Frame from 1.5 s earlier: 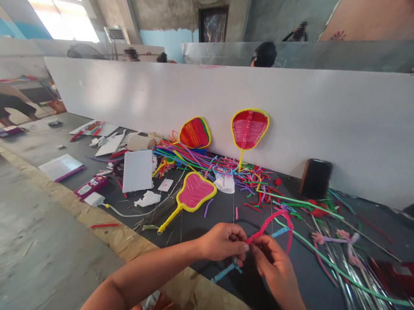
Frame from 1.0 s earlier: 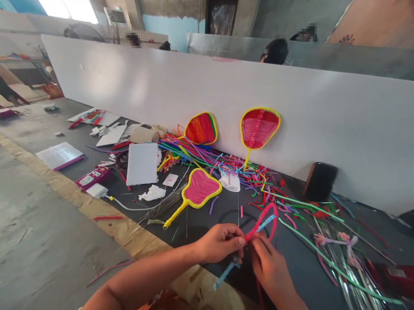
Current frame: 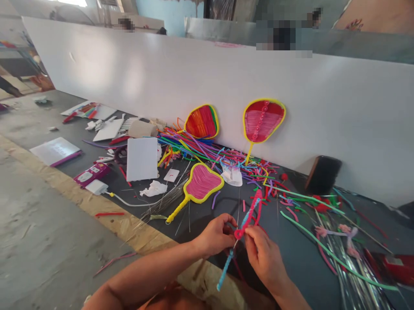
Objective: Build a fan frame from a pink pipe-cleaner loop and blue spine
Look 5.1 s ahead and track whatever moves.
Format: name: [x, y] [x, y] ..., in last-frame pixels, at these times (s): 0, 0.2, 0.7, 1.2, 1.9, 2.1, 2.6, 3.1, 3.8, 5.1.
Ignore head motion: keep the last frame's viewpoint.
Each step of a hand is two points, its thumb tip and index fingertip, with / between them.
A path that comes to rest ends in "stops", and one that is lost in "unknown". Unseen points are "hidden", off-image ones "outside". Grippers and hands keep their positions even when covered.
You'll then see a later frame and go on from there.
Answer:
pink pipe-cleaner fan frame with blue spine: [243, 227] [239, 225] [245, 223] [243, 215] [262, 176] [254, 170] [263, 176] [257, 189] [250, 179] [248, 181]
left hand: [241, 240]/[235, 227] [239, 240]/[235, 227] [241, 230]/[236, 230] [237, 228]/[231, 228] [257, 188]/[249, 187] [252, 182]/[245, 181] [259, 196]/[252, 196] [269, 190]/[258, 196] [268, 192]/[256, 194] [265, 194]/[255, 199]
right hand: [249, 234]/[241, 232] [248, 235]/[244, 235] [248, 233]/[245, 235] [248, 238]/[245, 237] [284, 217]/[274, 208] [297, 208]/[289, 196] [268, 201]/[261, 196] [268, 198]/[262, 197] [275, 199]/[267, 194] [266, 200]/[260, 200]

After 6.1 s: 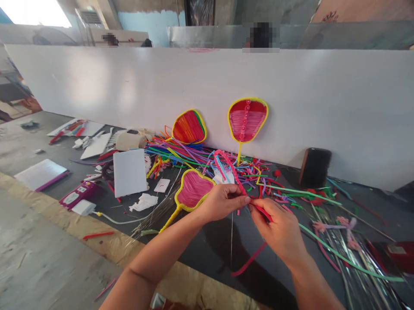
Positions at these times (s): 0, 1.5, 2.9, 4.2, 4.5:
pink pipe-cleaner fan frame with blue spine: [234, 184] [236, 182] [232, 183] [245, 200] [247, 196]
left hand: [252, 199]/[242, 205] [249, 192]/[243, 202] [239, 181]/[233, 183] [255, 207]/[247, 201] [255, 210]/[249, 205]
right hand: [254, 206]/[251, 208] [254, 205]/[248, 204] [236, 209]/[231, 210] [249, 209]/[247, 208] [247, 212]/[243, 206]

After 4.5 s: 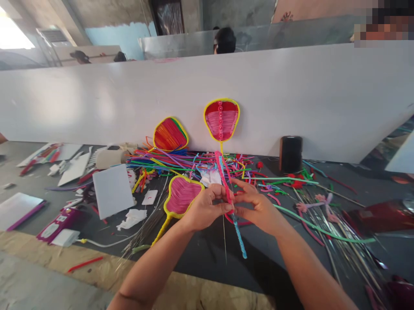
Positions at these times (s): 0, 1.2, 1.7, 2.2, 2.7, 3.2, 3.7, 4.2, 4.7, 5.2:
pink pipe-cleaner fan frame with blue spine: [228, 194] [232, 185] [217, 178] [205, 179] [218, 189] [232, 188] [243, 178] stops
left hand: [235, 205]/[230, 202] [227, 198]/[225, 193] [220, 187]/[214, 184] [203, 176]/[195, 176] [219, 188]/[214, 183] [233, 201]/[233, 199] [234, 200]/[232, 201] [237, 205]/[229, 207] [236, 202]/[230, 206] [237, 200]/[230, 202]
right hand: [231, 209]/[227, 204] [235, 201]/[232, 204] [267, 194]/[260, 188] [214, 226]/[198, 224] [246, 187]/[243, 190] [232, 198]/[238, 209] [239, 191]/[243, 200] [237, 192]/[242, 202] [236, 194]/[241, 203] [237, 192]/[239, 198]

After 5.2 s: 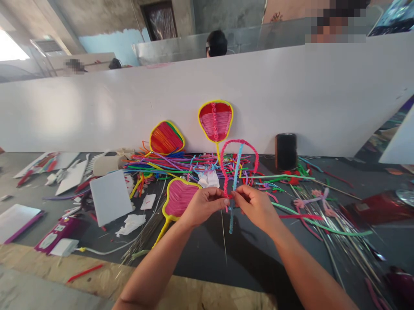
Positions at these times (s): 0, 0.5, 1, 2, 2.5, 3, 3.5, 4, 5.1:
pink pipe-cleaner fan frame with blue spine: [236, 179] [230, 183] [236, 181] [234, 186] [242, 184] [232, 183] [227, 181] [219, 177] [210, 176]
left hand: [232, 201]/[227, 203] [230, 201]/[225, 205] [229, 198]/[223, 205] [227, 204]/[226, 206] [226, 199]/[224, 201] [225, 198]/[221, 200] [221, 195]/[218, 199] [218, 192]/[217, 196] [203, 179]/[199, 183]
right hand: [233, 192]/[235, 199] [232, 202]/[225, 200] [232, 199]/[228, 197] [231, 202]/[228, 204] [232, 198]/[228, 198] [233, 201]/[227, 201] [233, 202]/[229, 191] [238, 206]/[231, 203] [217, 213]/[214, 218]

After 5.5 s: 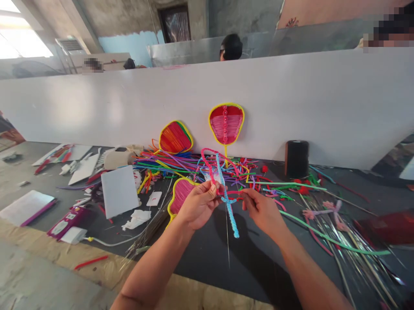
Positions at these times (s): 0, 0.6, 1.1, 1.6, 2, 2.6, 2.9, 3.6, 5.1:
pink pipe-cleaner fan frame with blue spine: [222, 184] [237, 193] [245, 197] [247, 190] [247, 186] [234, 187] [231, 187] [223, 187] [227, 189]
left hand: [222, 188]/[217, 190] [239, 203]/[232, 210] [246, 213]/[238, 220] [240, 203]/[235, 209] [238, 197]/[235, 202] [237, 196]/[231, 203] [235, 194]/[230, 202] [228, 190]/[226, 193] [229, 204]/[228, 207]
right hand: [242, 195]/[239, 200] [239, 204]/[236, 204] [239, 218]/[234, 217] [240, 202]/[239, 205] [242, 204]/[239, 207] [243, 202]/[238, 201] [246, 202]/[242, 202] [253, 202]/[245, 198] [248, 196]/[241, 204]

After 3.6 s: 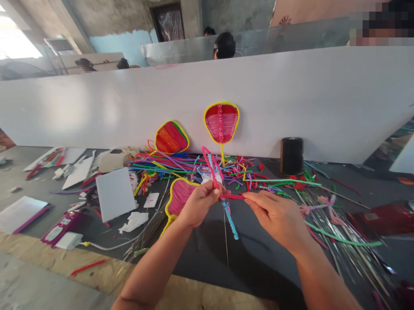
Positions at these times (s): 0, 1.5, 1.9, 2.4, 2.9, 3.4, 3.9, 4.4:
pink pipe-cleaner fan frame with blue spine: [219, 186] [222, 188] [236, 207] [228, 224] [255, 219] [257, 198] [255, 200] [260, 200]
left hand: [224, 189]/[223, 192] [224, 204]/[224, 207] [245, 243]/[241, 239] [242, 255]/[240, 251] [248, 252]/[251, 234] [253, 243]/[248, 235] [247, 230]/[242, 233] [247, 232]/[242, 234]
right hand: [249, 200]/[241, 197] [244, 195]/[238, 202] [250, 218]/[244, 213] [243, 273]/[238, 280] [259, 254]/[257, 260] [255, 235]/[246, 237] [253, 235]/[246, 239] [255, 234]/[251, 242]

